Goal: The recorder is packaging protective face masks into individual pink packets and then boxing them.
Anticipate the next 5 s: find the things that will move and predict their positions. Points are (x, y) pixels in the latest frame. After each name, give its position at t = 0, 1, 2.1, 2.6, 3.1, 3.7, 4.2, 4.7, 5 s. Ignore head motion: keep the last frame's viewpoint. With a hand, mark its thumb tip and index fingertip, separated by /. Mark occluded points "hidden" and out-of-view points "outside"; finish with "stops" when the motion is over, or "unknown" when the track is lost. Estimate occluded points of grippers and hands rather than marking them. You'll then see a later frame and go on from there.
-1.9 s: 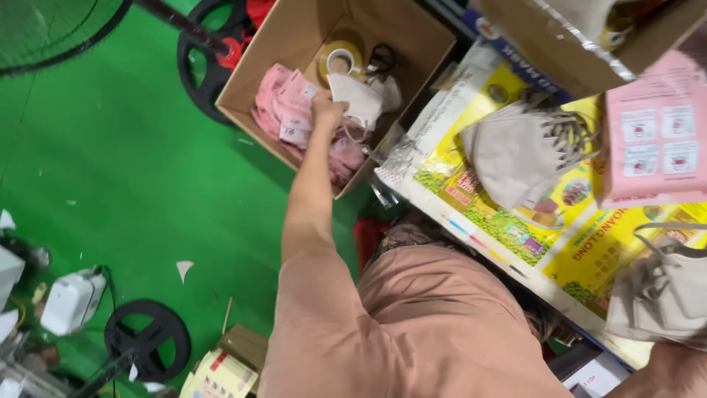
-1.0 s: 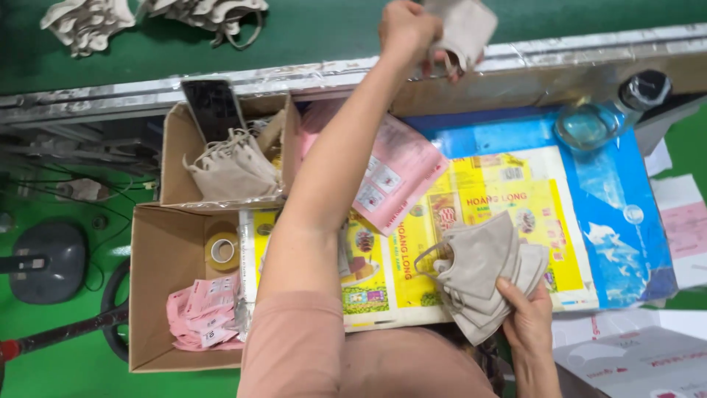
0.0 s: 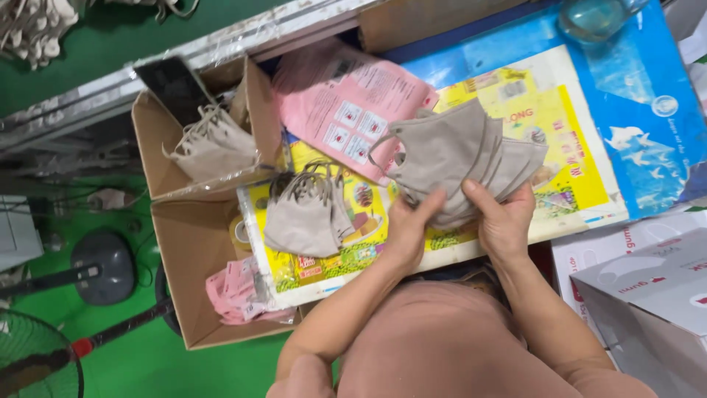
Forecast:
stack of grey masks: (462, 160) (556, 238) (487, 189) (473, 178) (427, 200) (430, 187) (436, 191) (424, 219) (428, 217)
few grey masks: (298, 223) (298, 223) (298, 223) (311, 182) hidden hidden hidden hidden hidden
left hand: (440, 197)/(437, 180) (409, 231)/(437, 182) (354, 221)/(326, 195) (308, 210)/(283, 197) (371, 215)/(369, 204) (414, 209)/(410, 180) (407, 193)/(416, 177) (405, 210)/(412, 189) (409, 209)/(417, 191)
right hand: (469, 183)/(492, 155) (510, 243)/(505, 196) (473, 223)/(479, 197) (464, 209)/(465, 176) (461, 209)/(454, 183) (456, 229)/(464, 206) (441, 255)/(431, 256) (457, 248)/(460, 249) (455, 248)/(456, 251)

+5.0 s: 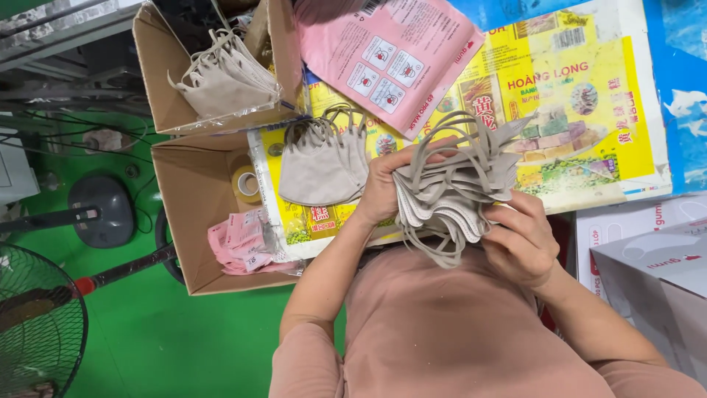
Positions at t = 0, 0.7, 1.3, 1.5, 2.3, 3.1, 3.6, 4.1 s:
stack of grey masks: (455, 188) (467, 192) (484, 190) (477, 217) (549, 112) (540, 121) (488, 129) (500, 176)
pink mask packet: (395, 57) (395, 57) (395, 57) (395, 57) (395, 57) (413, 39) (421, 61) (368, 103)
left hand: (435, 178)/(445, 159) (441, 206)/(449, 174) (459, 204)/(465, 172) (458, 215)/(460, 196) (434, 95)/(435, 87) (433, 102)/(433, 100) (423, 111)/(421, 106) (441, 160)/(436, 136)
right hand: (481, 223)/(484, 225) (483, 204)/(503, 154) (498, 196)/(511, 156) (488, 212)/(495, 181) (519, 129)/(516, 117) (511, 140)/(515, 120) (476, 143)/(481, 122) (462, 177)/(466, 157)

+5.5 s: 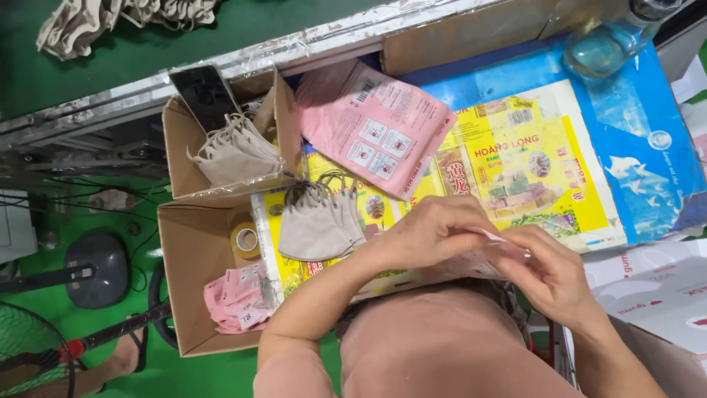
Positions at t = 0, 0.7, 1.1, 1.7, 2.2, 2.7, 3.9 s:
pink mask packet: (481, 254) (492, 232) (573, 161) (592, 148) (590, 137) stops
stack of grey masks: hidden hidden outside outside (481, 123) (448, 172) (457, 195)
left hand: (485, 240)/(496, 231) (457, 181)/(459, 171) (387, 49)/outside outside (447, 125)/(452, 103) (431, 207)/(423, 179) (418, 235)/(436, 194)
right hand: (504, 257)/(503, 236) (569, 217)/(551, 207) (567, 175)/(607, 147) (549, 167)/(585, 143) (485, 138)/(508, 97) (463, 202)/(493, 157) (467, 218)/(473, 191)

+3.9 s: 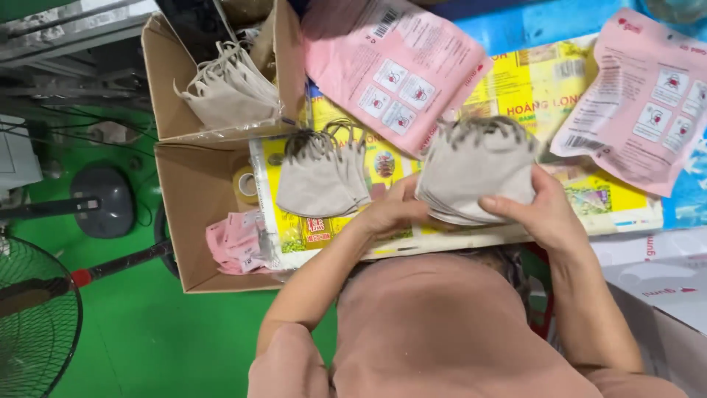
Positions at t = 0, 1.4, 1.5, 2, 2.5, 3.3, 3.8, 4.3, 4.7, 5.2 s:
stack of grey masks: (477, 171) (467, 211) (466, 214) (563, 127) (536, 131) (496, 213) hidden hidden hidden hidden
pink mask packet: (400, 75) (400, 75) (400, 75) (400, 75) (412, 61) (454, 132) (505, 222) (547, 260) (527, 228) (508, 243)
left hand: (429, 215)/(453, 167) (443, 206)/(451, 181) (443, 210)/(454, 178) (433, 139)/(437, 122) (448, 112)/(445, 114) (477, 194)/(464, 166) (525, 282)/(527, 245) (528, 254)/(535, 217) (514, 211)/(521, 196) (522, 223)/(523, 214)
right hand: (486, 197)/(495, 165) (478, 206)/(530, 161) (484, 195)/(494, 165) (519, 149)/(499, 143) (499, 152)/(489, 139) (480, 185)/(485, 162) (475, 239)/(468, 211) (491, 261)/(486, 243) (547, 228)/(558, 204) (528, 224)/(538, 213)

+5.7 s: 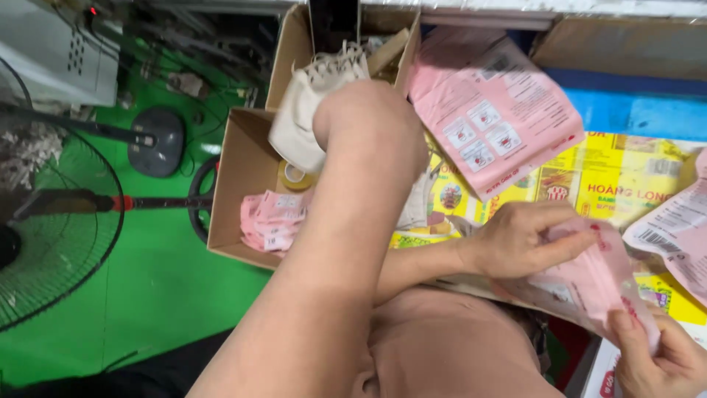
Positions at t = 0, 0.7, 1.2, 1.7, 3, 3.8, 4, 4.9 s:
pink mask packet: (585, 276) (602, 246) outside (694, 238) stops
stack of grey masks: hidden hidden outside outside (494, 294) (529, 285) (520, 268) (513, 272)
left hand: (584, 244)/(577, 238) (557, 192)/(546, 165) outside outside (476, 304)/(491, 255) (438, 231)/(504, 274) (481, 302)/(504, 258) (476, 265)/(507, 271)
right hand: (615, 318)/(622, 314) (630, 292)/(645, 283) outside outside (497, 306)/(537, 251) (535, 298)/(542, 268) (524, 300)/(538, 269) (542, 364)/(593, 285)

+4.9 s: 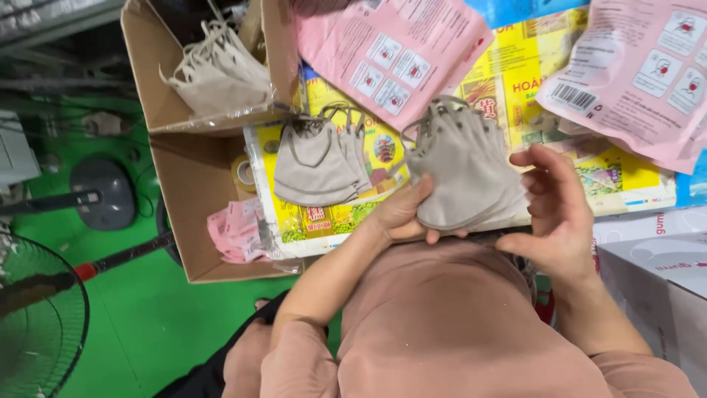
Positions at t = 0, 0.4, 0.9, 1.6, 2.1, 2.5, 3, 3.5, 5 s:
stack of grey masks: (464, 171) (465, 173) (466, 177) (482, 178) (481, 161) (471, 172) (470, 206) (493, 255) (532, 170)
pink mask packet: (398, 55) (398, 55) (398, 55) (398, 55) (398, 55) (398, 55) (398, 55) (398, 55) (489, 127)
left hand: (426, 178)/(463, 175) (423, 181)/(484, 190) (423, 177)/(485, 187) (462, 181)/(477, 178) (464, 171)/(469, 175) (452, 178)/(460, 168) (449, 217)/(458, 182) (460, 222)/(480, 214) (504, 201)/(500, 180)
right hand: (503, 247)/(535, 152) (466, 236)/(498, 154) (472, 233)/(494, 166) (502, 189)/(531, 150) (349, 170)/(345, 125) (506, 180)/(501, 152) (481, 204)/(504, 142) (492, 233)/(485, 191) (513, 190)/(513, 183)

